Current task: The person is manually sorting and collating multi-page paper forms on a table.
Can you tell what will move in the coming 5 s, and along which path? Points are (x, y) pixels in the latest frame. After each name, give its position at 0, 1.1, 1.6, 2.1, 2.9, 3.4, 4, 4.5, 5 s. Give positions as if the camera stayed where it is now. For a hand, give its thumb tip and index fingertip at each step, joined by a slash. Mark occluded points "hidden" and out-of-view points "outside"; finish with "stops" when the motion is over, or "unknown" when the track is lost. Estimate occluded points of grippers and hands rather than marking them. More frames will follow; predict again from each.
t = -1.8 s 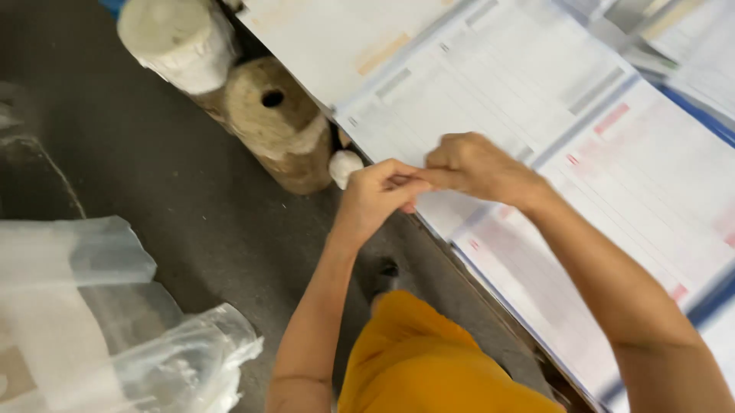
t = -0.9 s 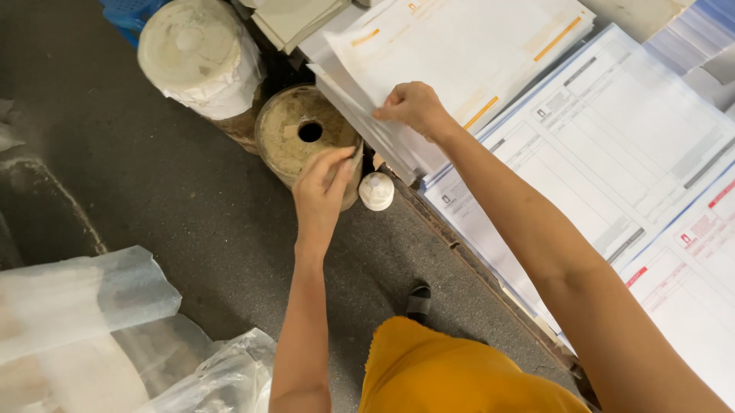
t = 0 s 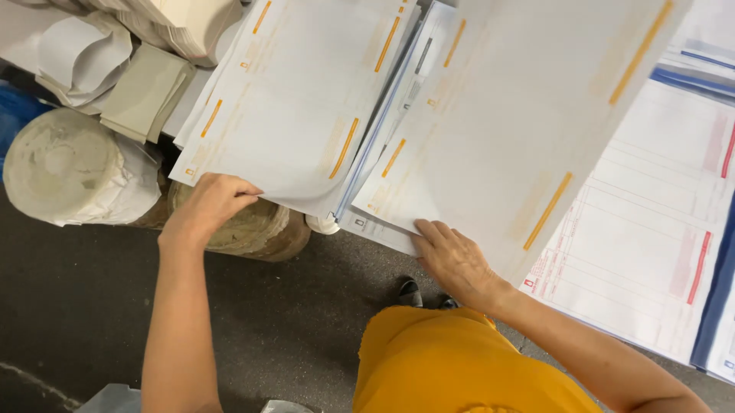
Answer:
orange-topped set of paper forms: (523, 115) (495, 137) (508, 139) (661, 144) outside outside outside outside outside
orange-topped set of paper forms: (299, 98) (303, 109) (267, 81) (412, 131) (448, 143) (571, 139) (623, 198) (665, 208) (678, 212)
left hand: (257, 203)/(258, 191) (241, 176)/(241, 174) (201, 143)/(164, 111) (466, 261)/(476, 228) (459, 243)/(450, 240) (526, 215)/(533, 187) (587, 232)/(624, 210) (669, 335)/(688, 328) (662, 330)/(648, 320)
right hand: (424, 264)/(417, 235) (482, 209)/(480, 210) (540, 183)/(550, 149) (613, 263)/(595, 247) (642, 340)/(640, 318) (690, 330)/(695, 325) (660, 304)/(665, 308) outside outside

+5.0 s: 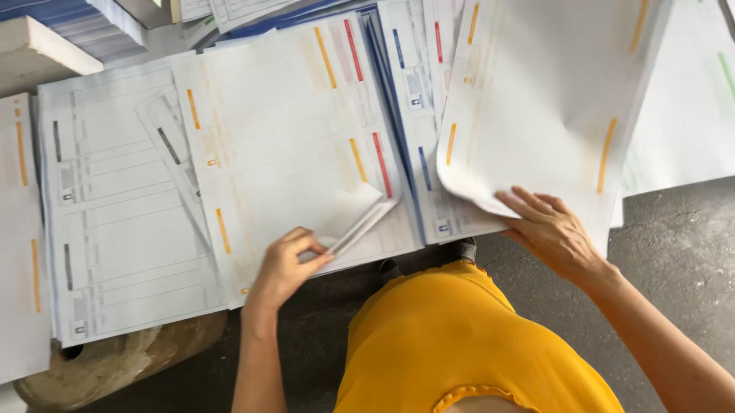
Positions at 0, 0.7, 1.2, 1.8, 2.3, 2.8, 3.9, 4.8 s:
orange-topped set of paper forms: (546, 98) (481, 130) outside outside outside (731, 115) outside outside
orange-topped set of paper forms: (276, 155) (266, 171) (451, 145) (517, 110) (608, 106) (642, 54) outside outside
left hand: (331, 257)/(323, 254) (308, 261)/(311, 241) (498, 266)/(502, 247) (487, 193)/(474, 171) (658, 203)/(688, 182) (678, 209)/(665, 207) (604, 32)/outside (630, 86)/(652, 57)
right hand: (504, 237)/(500, 217) (490, 237)/(492, 224) (715, 146)/(721, 116) (701, 211)/(699, 200) outside outside/(714, 187) outside outside

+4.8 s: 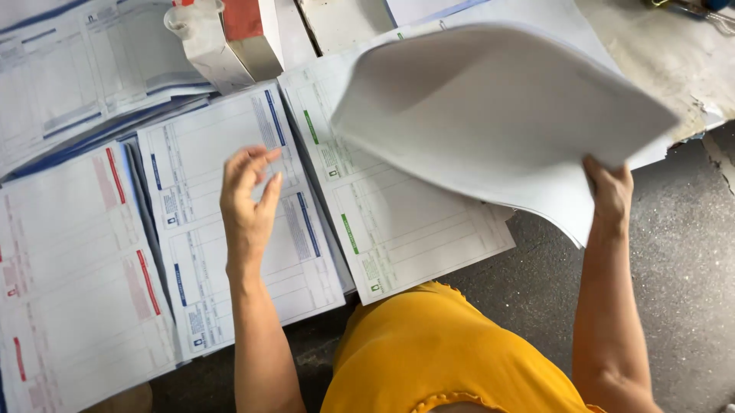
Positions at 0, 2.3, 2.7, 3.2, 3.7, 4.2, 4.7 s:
left hand: (279, 175)/(273, 152) (81, 302)/(62, 284) (61, 358)/(63, 353) outside outside outside outside
right hand: (588, 160)/(598, 142) (135, 130)/(141, 125) (91, 332)/(104, 315) (119, 306)/(113, 299) outside outside outside

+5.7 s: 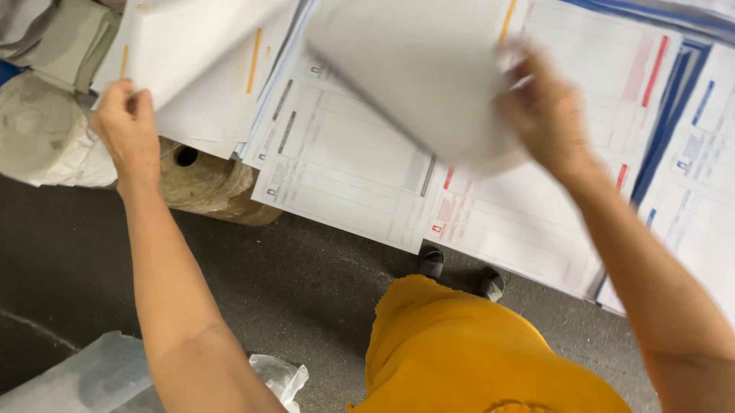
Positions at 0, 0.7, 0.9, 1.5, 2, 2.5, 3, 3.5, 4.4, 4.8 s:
orange-topped set of paper forms: (419, 75) (603, 131) (593, 135) outside outside outside outside outside outside outside
orange-topped set of paper forms: (201, 46) (358, 86) (359, 77) (528, 105) (578, 109) (627, 92) (649, 109) (673, 107) outside outside
left hand: (149, 98)/(142, 83) (347, 213)/(352, 200) (334, 183)/(324, 181) (535, 242)/(554, 221) (553, 219)/(547, 210) (575, 184)/(593, 161) (624, 192)/(650, 170) (632, 197)/(664, 176) (733, 327)/outside (718, 314)/(712, 307)
right hand: (506, 100)/(504, 61) (543, 267)/(546, 253) (544, 258)/(550, 251) outside outside outside (697, 310)/(700, 284) (717, 306)/(719, 302) unknown

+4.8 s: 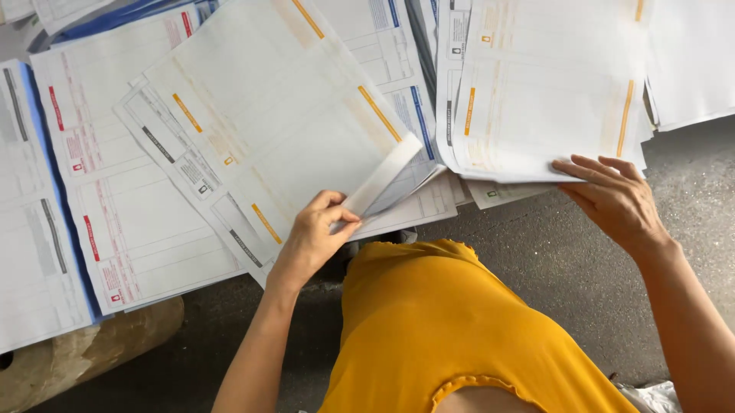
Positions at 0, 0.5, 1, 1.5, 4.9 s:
orange-topped set of paper forms: (551, 80) (536, 88) (528, 82) (517, 74) hidden
orange-topped set of paper forms: (281, 132) (273, 95) (438, 98) (415, 107) hidden
left hand: (360, 228)/(359, 224) (282, 191)/(254, 174) (480, 196)/(488, 188) (504, 203)/(498, 197) (46, 321)/(42, 322)
right hand: (563, 196)/(560, 186) (574, 162)/(577, 163) unknown

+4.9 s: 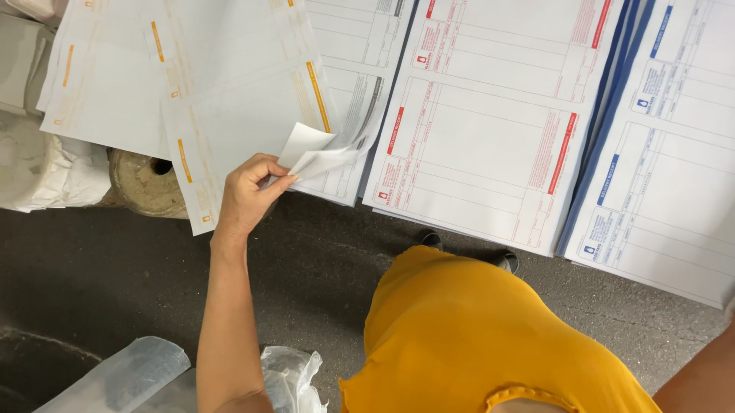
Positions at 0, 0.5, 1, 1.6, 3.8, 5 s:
orange-topped set of paper forms: (241, 92) (256, 85) (482, 88) (518, 100) outside outside
left hand: (294, 177)/(289, 177) (266, 146)/(261, 139) (468, 227)/(476, 215) (476, 208)/(470, 203) outside outside

